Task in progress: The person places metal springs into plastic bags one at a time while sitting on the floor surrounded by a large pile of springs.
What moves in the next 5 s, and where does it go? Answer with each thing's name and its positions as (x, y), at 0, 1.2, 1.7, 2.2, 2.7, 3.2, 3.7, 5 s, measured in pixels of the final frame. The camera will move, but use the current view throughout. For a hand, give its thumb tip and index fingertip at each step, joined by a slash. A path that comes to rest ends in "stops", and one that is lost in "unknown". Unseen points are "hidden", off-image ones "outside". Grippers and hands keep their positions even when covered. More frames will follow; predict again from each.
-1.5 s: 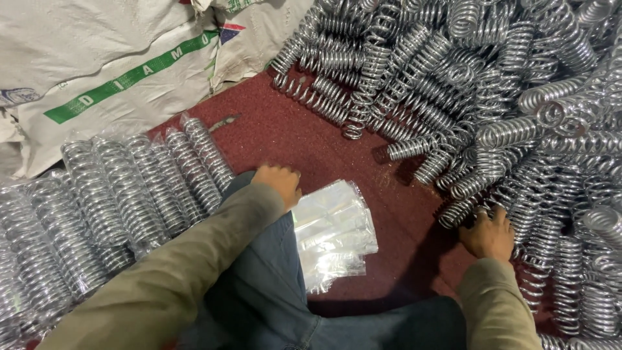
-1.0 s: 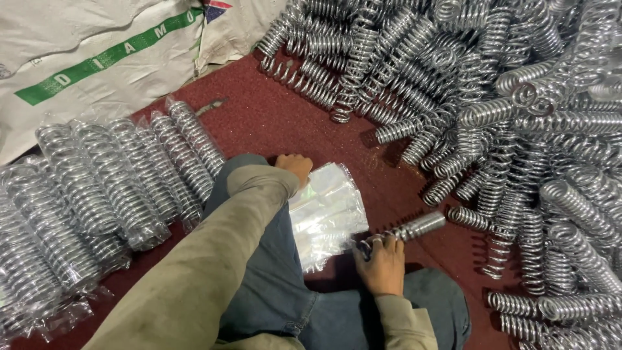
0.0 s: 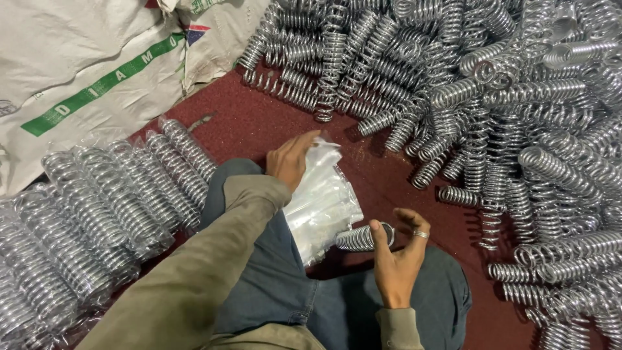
chrome coil spring: (364, 237) (364, 237) (364, 237) (360, 249) (366, 255) (378, 232) (398, 252) (321, 219)
clear plastic bag: (313, 175) (341, 285) (390, 257) (376, 233) (372, 245) (378, 231) (399, 253) (325, 219)
left hand: (300, 152)/(315, 134) (355, 240)/(358, 254) (360, 221)/(358, 227) (336, 234)/(331, 239) (351, 264)/(353, 232) (376, 263)/(369, 223) (374, 254)/(384, 217) (295, 251)/(298, 224)
right hand: (376, 222)/(399, 213) (382, 265)/(378, 274) (376, 244)/(375, 233) (350, 242)/(356, 229) (352, 274)/(356, 256) (378, 262)/(387, 236) (427, 249)/(420, 241) (328, 276)/(326, 229)

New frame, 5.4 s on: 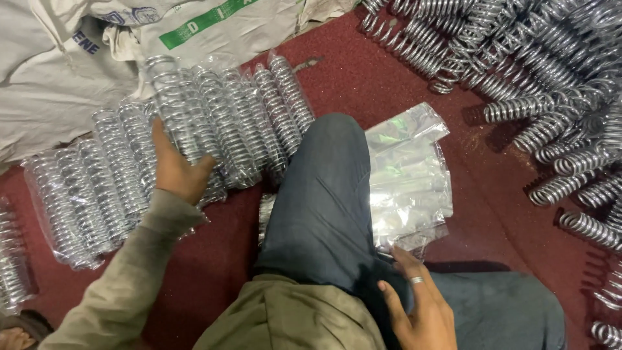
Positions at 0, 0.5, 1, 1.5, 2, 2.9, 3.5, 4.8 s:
chrome coil spring: (180, 115) (178, 139) stops
clear plastic bag: (180, 115) (178, 139) stops
chrome coil spring: (562, 187) (562, 187) (562, 187) (573, 182) (514, 234) (461, 262) (469, 255) (449, 246)
clear plastic bag: hidden hidden (400, 196) (369, 188) (357, 207) (411, 243) (408, 338) (434, 264)
left hand: (215, 157)/(173, 115) (364, 224)/(373, 205) (411, 200)/(408, 192) (359, 152)/(351, 155) (349, 154)/(343, 154) (421, 226)/(428, 218) (443, 310)/(443, 304) (429, 226)/(422, 227)
right hand: (383, 284)/(394, 249) (389, 282)/(396, 265) (521, 222)/(548, 216) (540, 187)/(590, 198) (516, 250)/(500, 230) (452, 267)/(485, 245) (455, 309)/(454, 307) (449, 245)/(449, 245)

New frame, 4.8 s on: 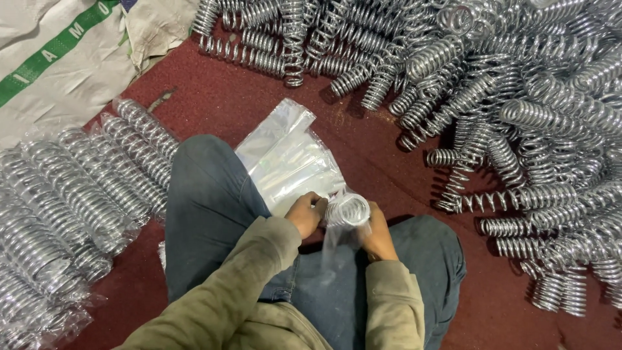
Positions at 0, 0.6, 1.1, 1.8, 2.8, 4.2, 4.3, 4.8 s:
chrome coil spring: (347, 211) (351, 222) (363, 191) (361, 254) (104, 142) (147, 153) stops
clear plastic bag: (344, 231) (369, 205) (365, 186) (362, 254) (105, 142) (147, 153) stops
chrome coil spring: hidden hidden hidden hidden hidden (379, 175) (359, 194) (355, 212)
clear plastic bag: hidden hidden hidden hidden hidden (279, 128) (279, 126) (311, 101)
left hand: (327, 201)/(324, 205) (322, 228)/(331, 208) (357, 220)/(342, 196) (380, 250)/(374, 255) (153, 173)/(91, 152) (270, 121)/(263, 121) (262, 118)/(260, 119) (299, 96)/(294, 96)
right hand: (347, 210)/(349, 210) (341, 238)/(347, 227) (328, 245)/(361, 213) (363, 256)/(375, 252) (308, 277)/(309, 241) (379, 160)/(386, 171) (356, 173)/(362, 188) (354, 169)/(376, 144)

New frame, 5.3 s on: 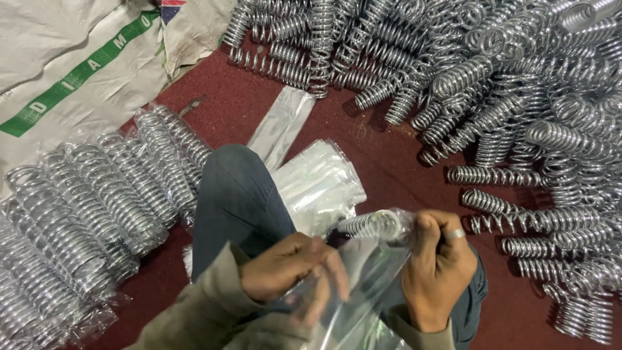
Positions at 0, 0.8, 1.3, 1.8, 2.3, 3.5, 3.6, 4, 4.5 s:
chrome coil spring: (371, 226) (371, 226) (371, 226) (371, 226) (375, 225) (380, 215) (383, 225) (384, 247) (393, 262)
clear plastic bag: (360, 287) (319, 318) (316, 275) (360, 265) (354, 257) (381, 210) (382, 224) (383, 247) (392, 262)
left hand: (333, 256)/(331, 291) (362, 281)/(366, 296) (368, 228)/(369, 233) (375, 204)/(375, 215) (349, 212)/(349, 219) (383, 242)/(366, 212) (385, 264)/(373, 214) (402, 248)/(408, 248) (389, 270)/(378, 218)
right hand: (423, 216)/(411, 223) (411, 281)/(398, 292) (403, 243)/(402, 252) (401, 218)/(395, 220) (379, 221)/(374, 224) (360, 260)/(386, 224) (388, 251)/(393, 223) (386, 252)/(389, 251) (401, 262)/(393, 251)

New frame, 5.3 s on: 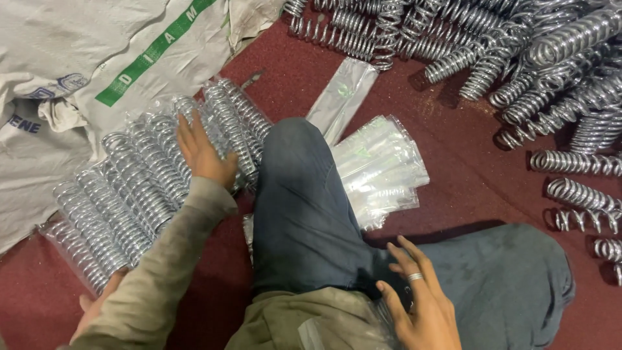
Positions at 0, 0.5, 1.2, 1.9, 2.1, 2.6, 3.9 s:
chrome coil spring: (554, 117) (554, 117) (554, 117) (550, 116) (551, 122) (495, 167) (523, 227)
clear plastic bag: (342, 99) (342, 99) (342, 99) (342, 99) (342, 99) (353, 117) hidden
stack of clear plastic bags: (379, 170) (379, 170) (379, 170) (379, 170) (379, 170) (368, 167) (387, 181)
bunch of bagged springs: (155, 180) (212, 157) (142, 203) (131, 204) (127, 213) stops
left hand: (234, 150)/(198, 112) (281, 129)/(272, 122) (213, 202)/(206, 191) (187, 193)/(189, 185) (297, 119)/(292, 109) (327, 133)/(322, 111) (352, 187)/(350, 154)
right hand: (381, 284)/(389, 245) (445, 280)/(453, 255) (448, 278)/(449, 254) (499, 179)/(521, 151) (485, 166)/(512, 147) (422, 205)/(436, 187) (514, 199)/(495, 216)

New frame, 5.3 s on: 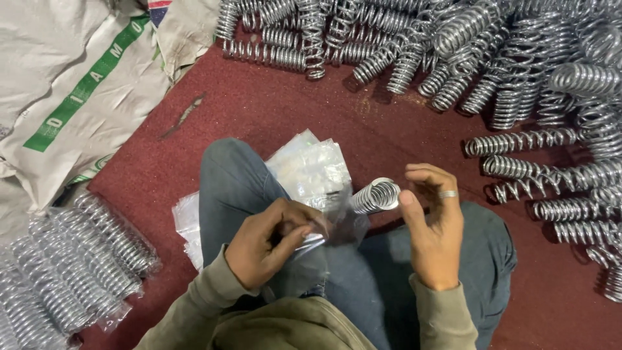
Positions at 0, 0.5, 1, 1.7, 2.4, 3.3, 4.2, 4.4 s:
chrome coil spring: (375, 196) (375, 196) (375, 196) (375, 196) (368, 202) (359, 198) (369, 209) (373, 210)
clear plastic bag: (311, 258) (341, 307) (316, 306) (354, 265) (364, 217) (346, 212) (380, 206) (381, 207)
left hand: (313, 226)/(306, 228) (328, 271)/(344, 280) (338, 249)/(349, 271) (348, 192)/(353, 201) (348, 200)/(348, 200) (312, 211)/(315, 209) (339, 208)/(338, 203) (353, 228)/(353, 197)
right hand: (401, 192)/(408, 176) (387, 250)/(378, 251) (375, 249)/(375, 264) (381, 188)/(379, 195) (371, 196)/(366, 196) (362, 206)/(375, 192) (435, 210)/(424, 199) (376, 230)/(380, 214)

